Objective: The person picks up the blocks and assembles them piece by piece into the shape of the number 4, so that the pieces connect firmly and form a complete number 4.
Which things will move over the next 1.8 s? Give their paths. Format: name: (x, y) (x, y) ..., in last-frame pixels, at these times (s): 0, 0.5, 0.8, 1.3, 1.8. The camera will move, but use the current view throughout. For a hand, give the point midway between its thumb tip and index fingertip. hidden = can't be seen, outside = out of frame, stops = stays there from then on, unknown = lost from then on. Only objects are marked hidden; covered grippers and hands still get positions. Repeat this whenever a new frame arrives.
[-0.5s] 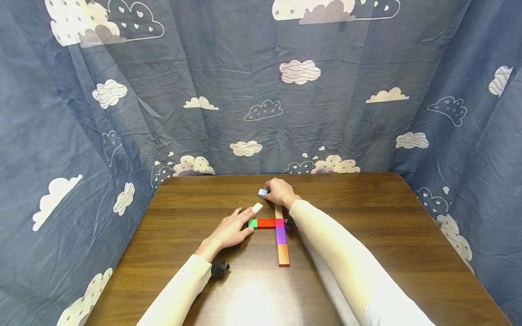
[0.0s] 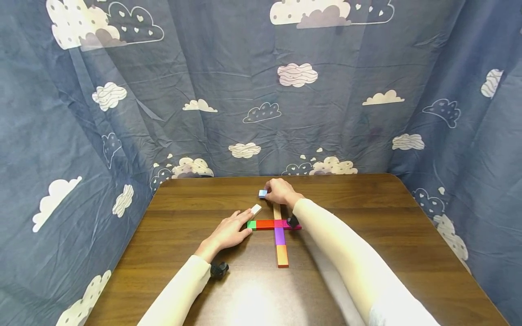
small light blue block: (263, 194) (266, 197) (266, 201) (266, 202) (262, 205)

